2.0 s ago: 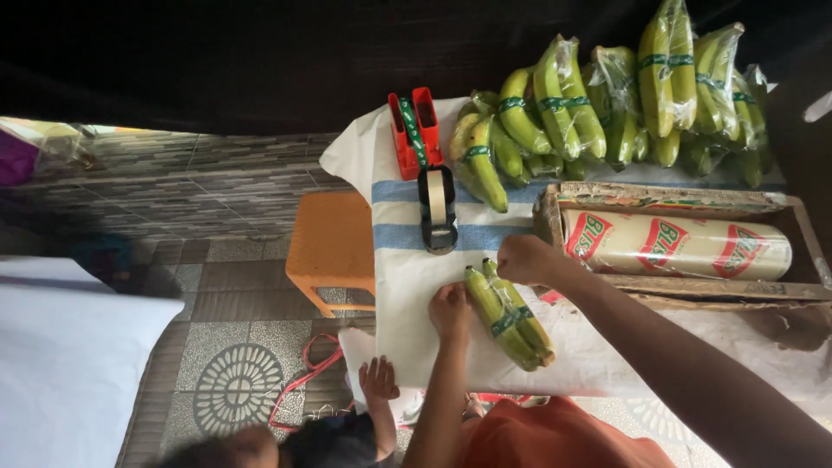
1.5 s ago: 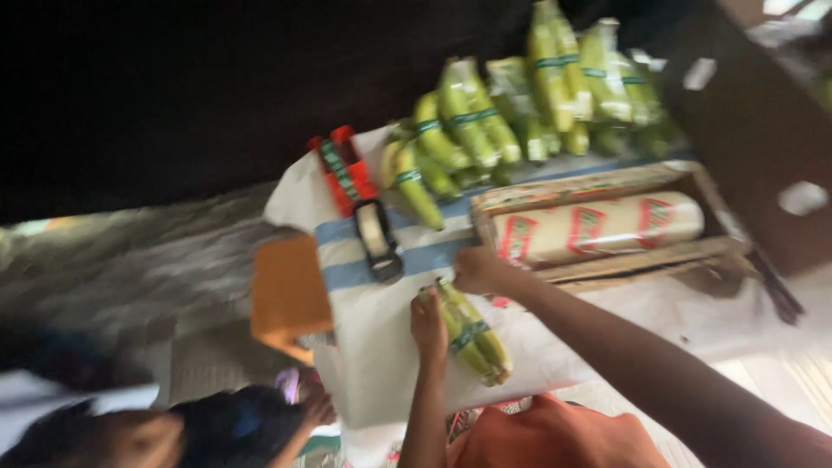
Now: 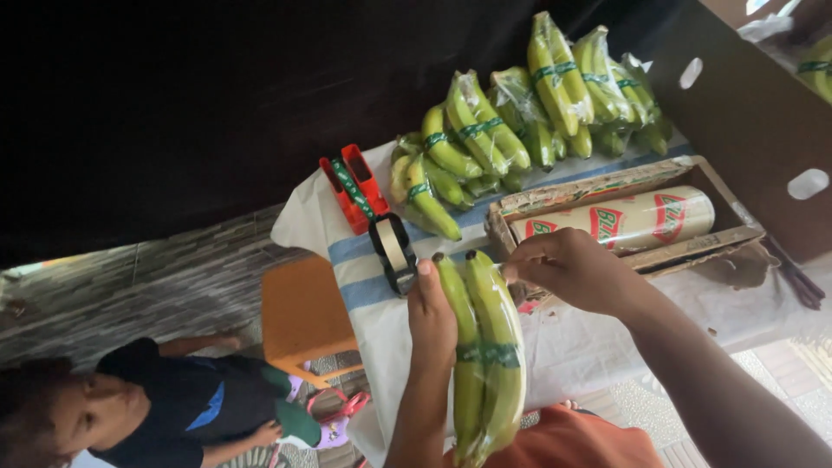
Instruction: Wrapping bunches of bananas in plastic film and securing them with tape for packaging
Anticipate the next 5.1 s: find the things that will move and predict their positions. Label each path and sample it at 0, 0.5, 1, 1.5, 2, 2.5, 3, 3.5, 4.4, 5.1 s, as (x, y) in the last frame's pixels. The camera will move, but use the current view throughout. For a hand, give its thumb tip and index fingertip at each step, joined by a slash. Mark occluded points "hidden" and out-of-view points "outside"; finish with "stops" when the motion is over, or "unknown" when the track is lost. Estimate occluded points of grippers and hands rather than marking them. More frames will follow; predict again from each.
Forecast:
green banana bunch with tape band: (486, 354) (520, 350) (668, 299) outside outside outside outside outside outside (766, 160)
left hand: (426, 254)/(440, 256) (451, 261)/(478, 285) (570, 206)/(595, 218) (705, 148)/(719, 168) (820, 132)/(777, 156) outside outside outside outside (717, 233)/(694, 220)
right hand: (522, 268)/(506, 275) (533, 276)/(550, 284) (647, 221)/(602, 232) (800, 166)/(721, 162) (798, 179)/(733, 173) outside/(753, 179) outside/(772, 210) outside/(790, 188) outside (813, 165)/(770, 143)

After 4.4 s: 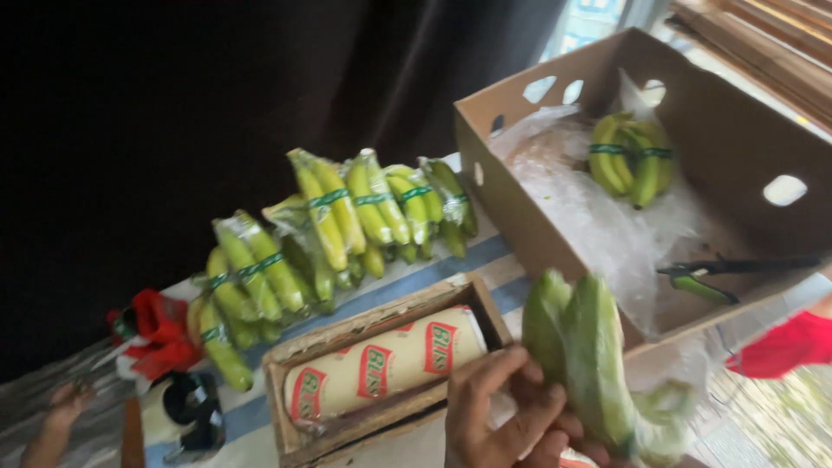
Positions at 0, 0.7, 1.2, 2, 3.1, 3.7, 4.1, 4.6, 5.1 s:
green banana bunch with tape band: (591, 371) (474, 317) (321, 347) (297, 253) (283, 248) stops
green banana bunch with tape band: (651, 159) (651, 159) (651, 159) (651, 159) (656, 178) (659, 266) (445, 466) stops
left hand: (552, 424)/(564, 395) (435, 403)/(447, 366) (257, 331)/(267, 316) (281, 226)/(265, 225) (648, 276)/(646, 268) (541, 336)/(544, 335) outside outside (324, 433)/(315, 426)
right hand: (594, 289)/(531, 323) (485, 342)/(471, 301) (382, 451)/(381, 381) (469, 422)/(455, 408) (643, 186)/(655, 184) (678, 321)/(655, 264) outside/(448, 426) (483, 410)/(477, 410) (455, 332)/(470, 302)

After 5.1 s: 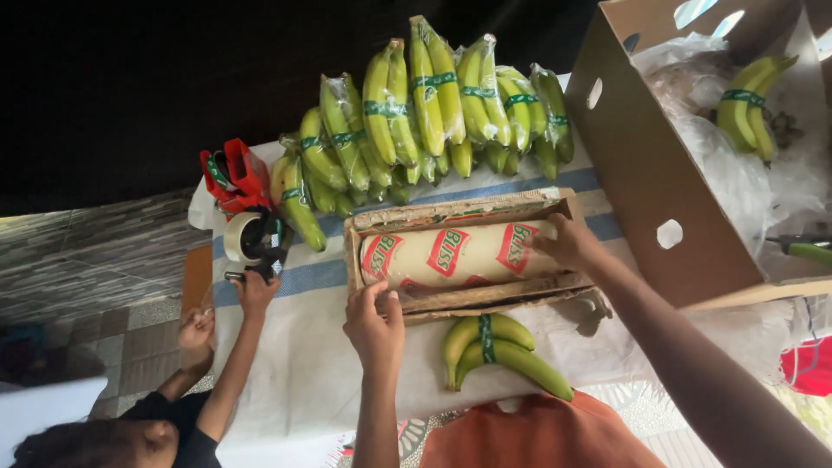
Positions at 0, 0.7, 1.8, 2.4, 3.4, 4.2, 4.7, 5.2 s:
green banana bunch with tape band: (494, 346) (494, 346) (494, 346) (494, 346) (485, 342) (478, 297) (487, 280) (489, 273)
left hand: (392, 293)/(385, 285) (540, 258)/(535, 256) (404, 236)/(406, 234) (360, 235)/(368, 232) (514, 216)/(529, 208) (508, 205)/(497, 216) (507, 226)/(498, 236) (487, 341)/(494, 338)
right hand: (528, 239)/(546, 218) (535, 230)/(538, 224) (551, 255)/(542, 255) (589, 217)/(570, 223) (517, 377)/(514, 316) (477, 311)/(500, 280) (482, 284)/(508, 271) (545, 275)/(524, 278)

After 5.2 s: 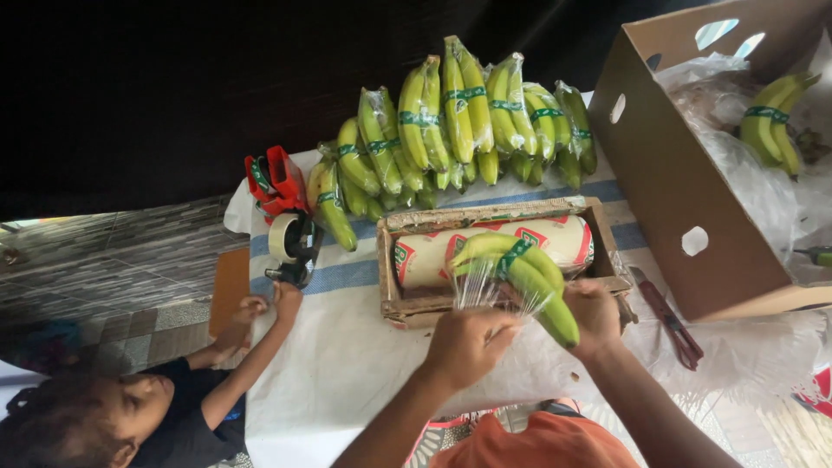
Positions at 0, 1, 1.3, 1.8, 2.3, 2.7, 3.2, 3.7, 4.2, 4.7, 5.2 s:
green banana bunch with tape band: (516, 266) (518, 262) (504, 251) (492, 252) (491, 274) (482, 295) (484, 294) (474, 289) (468, 305) (470, 340) (470, 356)
red utility knife: (668, 320) (668, 320) (668, 320) (668, 320) (668, 320) (668, 320) (668, 320) (668, 320) (668, 320) (659, 312) (650, 314)
left hand: (515, 327)/(521, 325) (454, 241)/(479, 261) (418, 241)/(463, 237) (421, 230)/(453, 218) (425, 236)/(460, 224) (407, 280)/(440, 260) (446, 299)/(458, 302) (444, 288)/(459, 281) (415, 313)/(452, 285) (413, 357)/(458, 318) (414, 374)/(458, 331)
right hand: (570, 271)/(548, 275) (532, 277)/(538, 253) (514, 278)/(524, 235) (569, 296)/(560, 284) (527, 248)/(510, 257) (516, 274)/(504, 271) (519, 294)/(507, 272) (533, 302)/(519, 289) (587, 366)/(584, 367) (671, 339)/(672, 317) (689, 360)/(657, 327)

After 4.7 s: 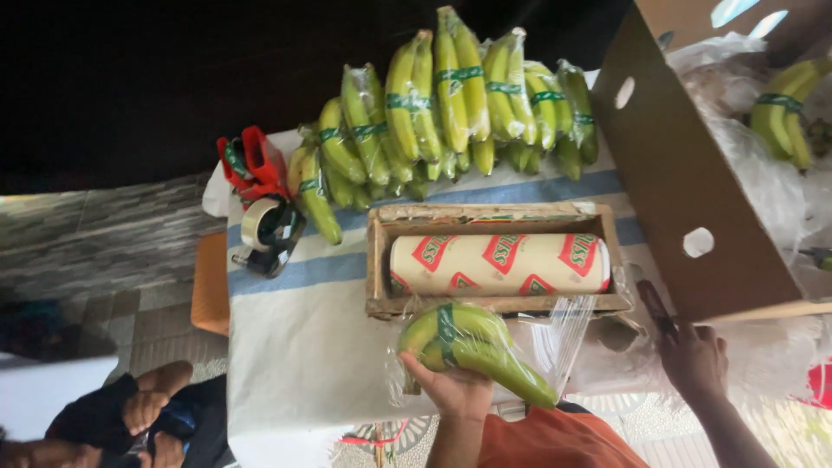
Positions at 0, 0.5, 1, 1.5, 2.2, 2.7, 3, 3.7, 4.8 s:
green banana bunch with tape band: (462, 341) (464, 356) (465, 346) (454, 347) (452, 377) (458, 306) (500, 295) (586, 361) (549, 325)
red utility knife: (657, 309) (652, 325) (450, 303) (592, 311) (676, 325) (694, 360) stops
left hand: (402, 355)/(450, 313) (403, 372)/(450, 327) (410, 360)/(451, 317) (397, 361)/(439, 322) (389, 366)/(439, 331) (406, 312)/(447, 269) (474, 319)/(478, 284) (486, 337)/(486, 297) (491, 239)/(510, 256)
right hand: (665, 333)/(667, 310) (686, 363)/(655, 327) (481, 304)/(470, 284) (626, 326)/(607, 303) (658, 351)/(655, 339) (591, 419)/(580, 418) (543, 335)/(499, 311) (606, 311)/(550, 336) (553, 322)/(547, 315)

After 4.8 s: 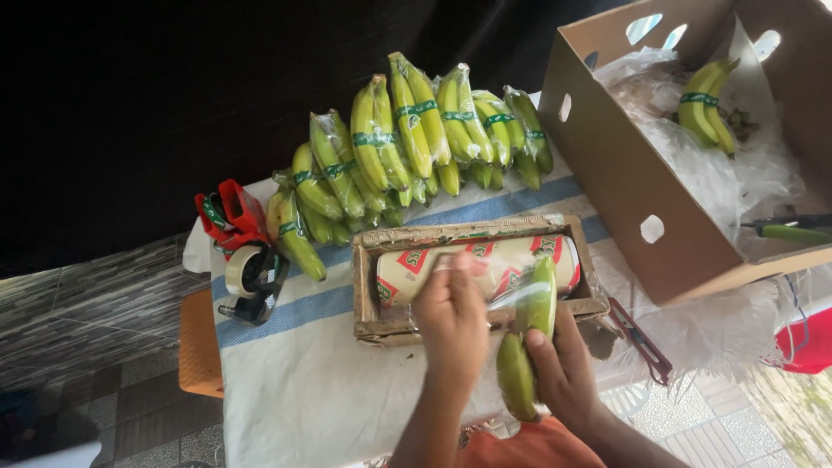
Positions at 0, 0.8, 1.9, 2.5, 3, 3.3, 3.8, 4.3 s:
green banana bunch with tape band: (529, 335) (527, 337) (564, 302) (564, 301) (501, 265) (528, 334) (541, 325) (544, 334)
left hand: (460, 262)/(481, 275) (521, 266)/(519, 288) (523, 312)/(524, 319) (516, 325)/(513, 271) (482, 310)/(476, 283) (492, 343)/(496, 311) (475, 338)/(461, 287) (428, 293)/(435, 297)
right hand: (534, 332)/(528, 327) (542, 342)/(525, 322) (589, 276)/(560, 288) (592, 242)/(570, 257) (541, 296)/(526, 301) (546, 329)/(519, 292) (575, 307)/(529, 303) (569, 322)/(531, 304)

